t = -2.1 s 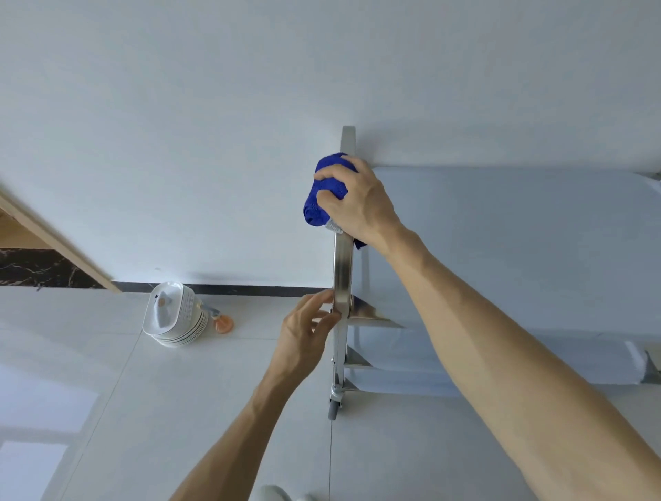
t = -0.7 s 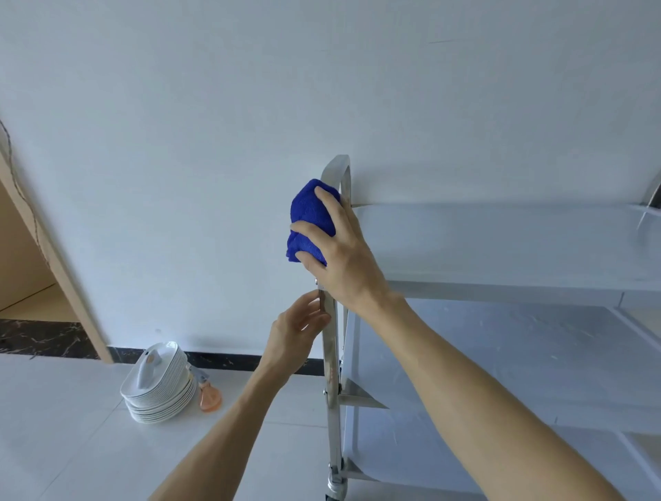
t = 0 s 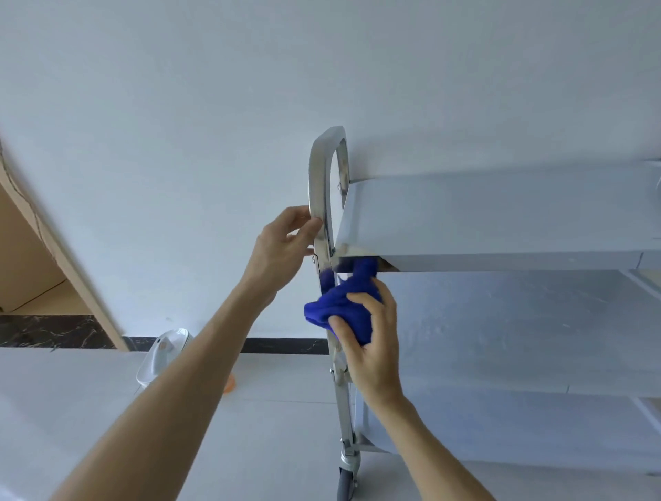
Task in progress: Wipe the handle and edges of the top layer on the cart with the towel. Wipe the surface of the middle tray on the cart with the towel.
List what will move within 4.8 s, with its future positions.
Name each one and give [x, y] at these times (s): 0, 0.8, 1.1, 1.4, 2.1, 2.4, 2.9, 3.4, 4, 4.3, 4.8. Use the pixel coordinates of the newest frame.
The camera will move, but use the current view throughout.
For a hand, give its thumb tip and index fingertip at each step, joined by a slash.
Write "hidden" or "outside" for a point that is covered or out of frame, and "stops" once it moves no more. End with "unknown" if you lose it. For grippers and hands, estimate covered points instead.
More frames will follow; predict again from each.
blue towel: [345, 305] [327, 304] [330, 338] [326, 295] [419, 318] [426, 369] [376, 359] [451, 367] [482, 366] [518, 374] [509, 359]
left hand: [315, 218]/[320, 215] [313, 223]/[318, 218] [311, 223]/[318, 220] [313, 222]/[320, 218] [328, 306]/[318, 288] [335, 350]/[333, 330] [331, 348]/[329, 331] [336, 347]/[331, 329] [335, 348]/[333, 330] [337, 363]/[328, 373] [412, 359]/[410, 344]
right hand: [334, 316]/[350, 292] [302, 306]/[340, 281] [308, 348]/[335, 317] [302, 296]/[331, 272] [397, 326]/[406, 291] [399, 412]/[398, 346] [341, 386]/[348, 346] [424, 398]/[424, 354] [460, 400]/[453, 353] [488, 393]/[490, 350] [470, 343]/[472, 338]

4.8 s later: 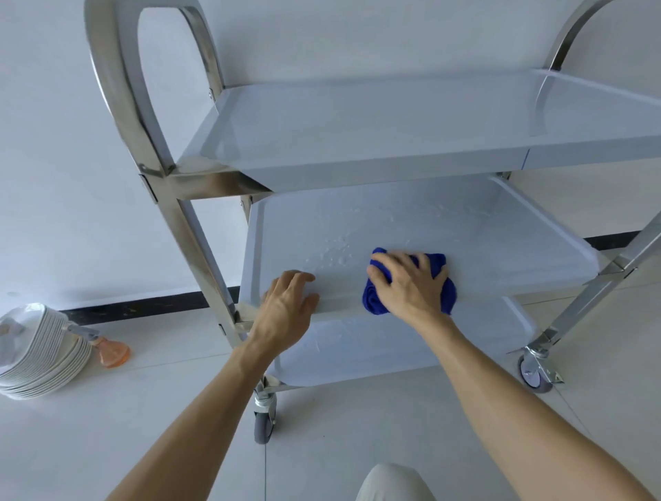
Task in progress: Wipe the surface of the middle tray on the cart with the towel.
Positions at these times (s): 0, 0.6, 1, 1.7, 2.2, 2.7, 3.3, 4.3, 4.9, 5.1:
blue towel: [407, 279] [480, 276] [480, 274] [466, 284] [528, 263] [539, 266] [520, 262] [518, 217] [495, 217] [483, 195]
left hand: [311, 295]/[310, 279] [316, 294]/[312, 286] [358, 284]/[360, 276] [360, 281]/[364, 273] [371, 278]/[367, 271] [418, 263]/[411, 252] [431, 261]/[414, 256] [416, 254]/[409, 236] stops
right hand: [371, 269]/[373, 263] [469, 268]/[461, 256] [460, 263]/[457, 253] [441, 291]/[440, 269] [499, 257]/[497, 243] [529, 260]/[513, 243] [500, 260]/[487, 242] [515, 207]/[511, 200] [488, 216]/[482, 204] [481, 188]/[479, 189]

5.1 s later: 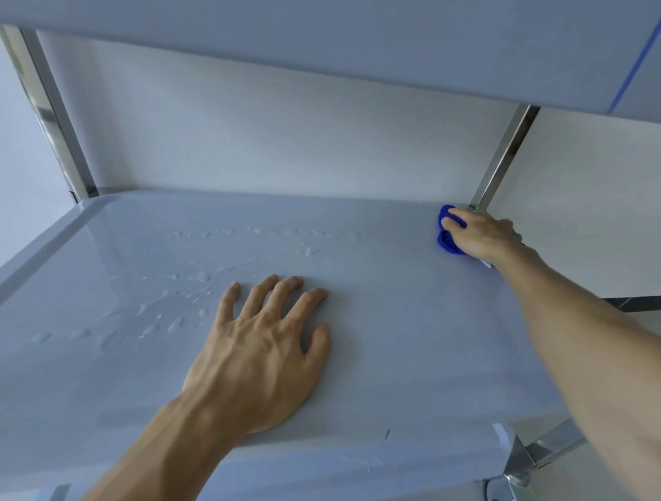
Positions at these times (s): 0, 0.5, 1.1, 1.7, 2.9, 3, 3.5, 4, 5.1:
blue towel: [450, 229] [444, 251] [386, 270] [413, 276] [363, 351] [303, 357] [143, 293] [294, 310] [255, 221]
left hand: [323, 319]/[322, 277] [323, 319]/[324, 273] [325, 318]/[324, 271] [327, 316]/[318, 278] [413, 367]/[414, 326] [342, 368]/[356, 328] [201, 284]/[192, 258] [320, 331]/[329, 296] [292, 222]/[290, 212]
right hand: [448, 219]/[445, 221] [433, 253]/[422, 234] [370, 285]/[352, 255] [383, 278]/[376, 246] [496, 331]/[474, 307] [491, 332]/[470, 313] [426, 317]/[423, 304] [424, 314]/[420, 295] [386, 326]/[413, 283]

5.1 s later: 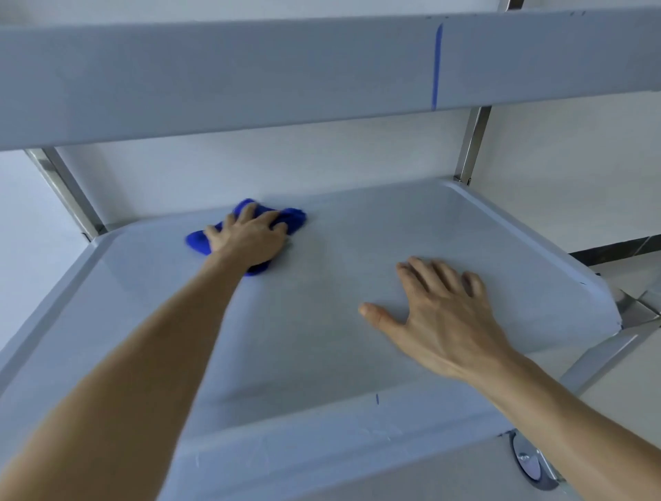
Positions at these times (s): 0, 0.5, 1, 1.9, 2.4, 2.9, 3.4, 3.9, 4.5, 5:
blue towel: [248, 229] [265, 225] [367, 222] [298, 241] [121, 325] [150, 385] [109, 299] [114, 278] [196, 256] [208, 223]
left hand: [281, 225]/[279, 215] [283, 227]/[287, 214] [392, 229]/[397, 213] [329, 248]/[333, 230] [152, 326]/[170, 296] [187, 389]/[211, 341] [150, 285]/[153, 268] [141, 269]/[150, 254] [211, 255]/[222, 240] [237, 221]/[235, 208]
right hand: [369, 306]/[398, 262] [370, 304]/[398, 262] [372, 301]/[399, 259] [372, 302]/[400, 263] [352, 289]/[388, 267] [289, 299]/[311, 261] [286, 298]/[307, 259] stops

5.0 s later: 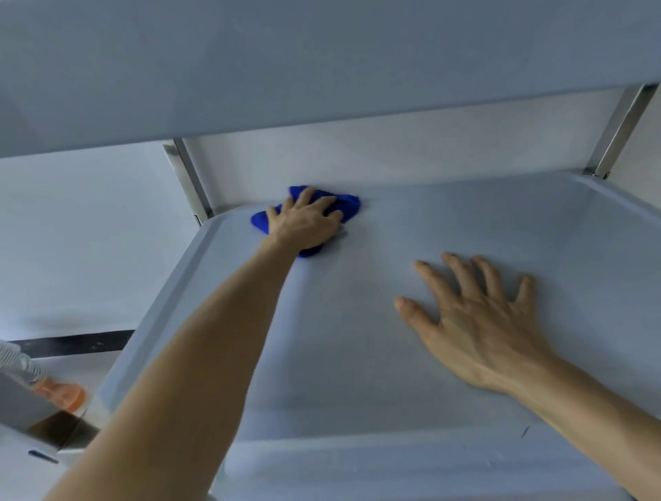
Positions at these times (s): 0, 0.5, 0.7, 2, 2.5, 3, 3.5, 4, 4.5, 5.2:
blue towel: [308, 213] [329, 291] [317, 365] [354, 427] outside outside outside [610, 469] [634, 467] [613, 469]
left hand: [338, 213]/[333, 200] [355, 298]/[372, 273] [343, 387]/[372, 342] [239, 336]/[261, 343] unknown
right hand: [406, 300]/[423, 257] [413, 291]/[420, 261] [423, 285]/[421, 263] [355, 480]/[333, 371] outside/[644, 358] outside outside outside/[568, 436] outside/[603, 430] [597, 473]/[576, 416]

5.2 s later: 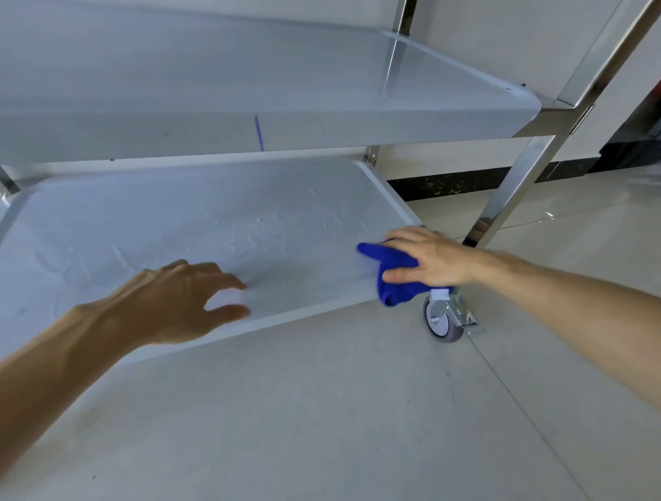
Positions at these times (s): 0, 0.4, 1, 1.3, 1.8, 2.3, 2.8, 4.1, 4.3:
blue towel: [398, 273] [404, 238] [344, 262] [380, 216] [348, 239] [295, 208] [356, 181] [263, 239] [246, 267]
left hand: [250, 306]/[256, 276] [227, 296]/[230, 276] [211, 281]/[210, 261] [232, 280]/[220, 243] [241, 265]/[229, 232] [244, 263]/[233, 232] [243, 259]/[231, 226] [192, 256]/[190, 241] [177, 250]/[182, 235]
right hand: [384, 274]/[378, 244] [366, 232]/[377, 222] [318, 259]/[329, 258] [367, 197]/[373, 201] [336, 249]/[335, 228] [269, 213]/[274, 197] [339, 173]/[353, 170] [251, 241]/[241, 229] [234, 257]/[224, 239]

